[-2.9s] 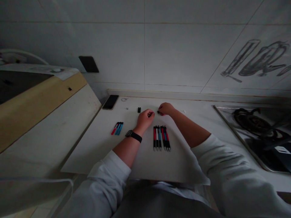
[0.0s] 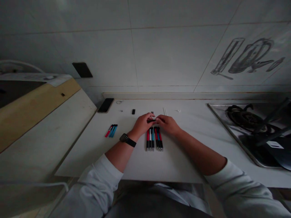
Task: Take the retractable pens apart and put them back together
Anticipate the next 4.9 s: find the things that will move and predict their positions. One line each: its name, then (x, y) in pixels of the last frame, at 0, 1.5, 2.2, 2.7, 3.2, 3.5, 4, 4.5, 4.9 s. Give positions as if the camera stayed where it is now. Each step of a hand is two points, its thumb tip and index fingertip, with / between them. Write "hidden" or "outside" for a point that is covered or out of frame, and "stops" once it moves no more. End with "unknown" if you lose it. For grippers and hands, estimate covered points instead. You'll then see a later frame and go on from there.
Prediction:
black pen grip section: (151, 120) (155, 117) stops
left hand: (155, 123)/(155, 118) (152, 116)/(150, 122) (152, 116)/(149, 123) (153, 114)/(150, 122) (142, 111)/(142, 112) (124, 108)/(125, 108) (123, 111)/(124, 112) (121, 111)/(124, 110) (142, 118)/(146, 111)

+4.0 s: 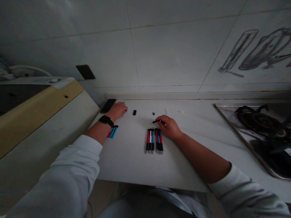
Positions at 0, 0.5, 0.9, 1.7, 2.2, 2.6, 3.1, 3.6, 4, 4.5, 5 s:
red retractable pen (barrel): (161, 140) (161, 140) (161, 140) (161, 140) (161, 140) (161, 140) (161, 139) (165, 142) (160, 132) (153, 120) (153, 120)
black pen grip section: (157, 122) (157, 122) (157, 120) (142, 111) (136, 111) stops
left hand: (125, 112)/(126, 112) (123, 112)/(126, 111) (142, 120)/(147, 112) (142, 116)/(144, 110) (136, 115)/(138, 110) (136, 116)/(138, 111) (144, 114)/(145, 108) (145, 121)/(147, 116) (152, 127)/(154, 122) (146, 119)/(147, 118) (147, 120)/(148, 119)
right hand: (159, 122)/(155, 121) (158, 123)/(156, 121) (157, 122)/(157, 119) (156, 123)/(156, 116) (157, 123)/(156, 117) (157, 123)/(156, 117) (160, 129)/(159, 127) (162, 132)/(160, 129) (161, 130)/(159, 125) (162, 122)/(160, 120) (163, 120)/(162, 122)

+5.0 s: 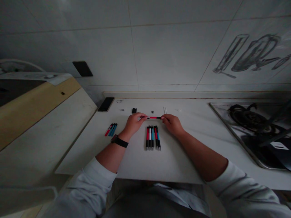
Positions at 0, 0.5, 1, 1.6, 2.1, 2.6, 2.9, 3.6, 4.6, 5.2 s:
right hand: (162, 118)/(160, 120) (162, 118)/(160, 118) (162, 118)/(163, 124) (161, 116)/(164, 125) (160, 116)/(164, 125) (161, 119)/(161, 124) (161, 120)/(158, 120) (161, 120)/(161, 119) (160, 120)/(159, 119) (159, 121)/(158, 120)

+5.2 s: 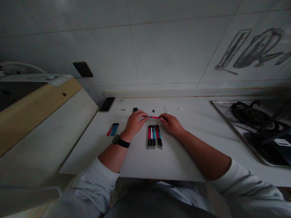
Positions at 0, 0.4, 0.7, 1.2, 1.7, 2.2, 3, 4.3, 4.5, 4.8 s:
red retractable pen (barrel): (153, 117) (153, 118) (148, 113) (147, 117) (138, 110) (120, 129) stops
black pen grip section: hidden hidden (168, 118) (167, 120) (166, 121) (166, 120) (168, 119) (153, 118) (152, 118) (150, 118)
white ink refill: hidden hidden (158, 116) (159, 117) (159, 119) (158, 119) (159, 118) (165, 115) (166, 113) (165, 115)
left hand: (149, 118)/(149, 117) (149, 118)/(149, 118) (142, 114)/(144, 113) (143, 116)/(146, 115) (132, 109)/(132, 108) (122, 122)/(123, 123) (122, 125)/(121, 125) (154, 121)/(154, 119) (153, 120)/(153, 119) (151, 120)/(152, 118)
right hand: (161, 120)/(160, 119) (160, 120)/(159, 120) (163, 118)/(162, 119) (164, 121)/(162, 121) (163, 121)/(163, 122) (164, 121)/(163, 122) (164, 119)/(163, 120) (162, 114)/(163, 115) (165, 112)/(166, 114) (164, 115)/(164, 117)

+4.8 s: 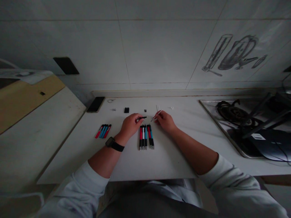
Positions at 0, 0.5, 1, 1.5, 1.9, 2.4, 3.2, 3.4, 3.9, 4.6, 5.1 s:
black pen grip section: (142, 118) (141, 117) (140, 116) (140, 115) (140, 116) (139, 115) (139, 115) (138, 114) (139, 114) (138, 114) (137, 112)
white ink refill: (156, 115) (159, 111) (161, 110) (160, 111) (160, 111) hidden hidden hidden hidden hidden hidden
small pen spring: (151, 121) (151, 121) (151, 121) (151, 121) (151, 121) (151, 121) (151, 117) (149, 112) (148, 110) stops
left hand: (143, 120)/(143, 118) (142, 119)/(143, 118) (141, 118)/(141, 117) (141, 117)/(141, 117) (141, 118)/(141, 117) (140, 116)/(140, 116) (140, 116)/(140, 115) (140, 115)/(140, 115) (140, 115)/(140, 114) (140, 115)/(140, 114) (138, 113)/(138, 112)
right hand: (156, 115)/(156, 116) (167, 108)/(167, 104) (163, 109)/(162, 107) (162, 111)/(160, 110) (161, 111)/(160, 109) (154, 116)/(155, 115) (153, 117)/(153, 118) (152, 112)/(151, 113) (150, 112)/(149, 109) (148, 112)/(146, 108) (145, 113)/(143, 109)

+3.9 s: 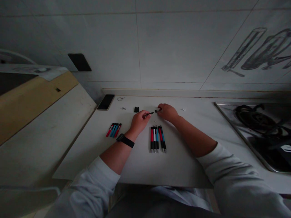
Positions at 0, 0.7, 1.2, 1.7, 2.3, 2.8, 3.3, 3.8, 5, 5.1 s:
black pen grip section: (149, 114) (149, 114) (147, 112) (146, 110) (146, 111) (142, 107) (136, 104) (134, 103) (138, 105) (139, 105)
left hand: (150, 115)/(150, 115) (150, 115)/(150, 114) (148, 113)/(148, 113) (147, 112)/(147, 111) (147, 112)/(147, 111) (143, 109)/(143, 108) (138, 105)/(137, 105) (136, 104)/(136, 104) (139, 106)/(139, 106) (139, 107)/(139, 106)
right hand: (160, 112)/(159, 109) (158, 113)/(156, 108) (155, 113)/(152, 109) (154, 112)/(152, 110) (155, 113)/(153, 114) (156, 113)/(153, 112) (156, 113)/(153, 111) (146, 112)/(143, 112) (154, 113)/(152, 112) (155, 113)/(152, 112)

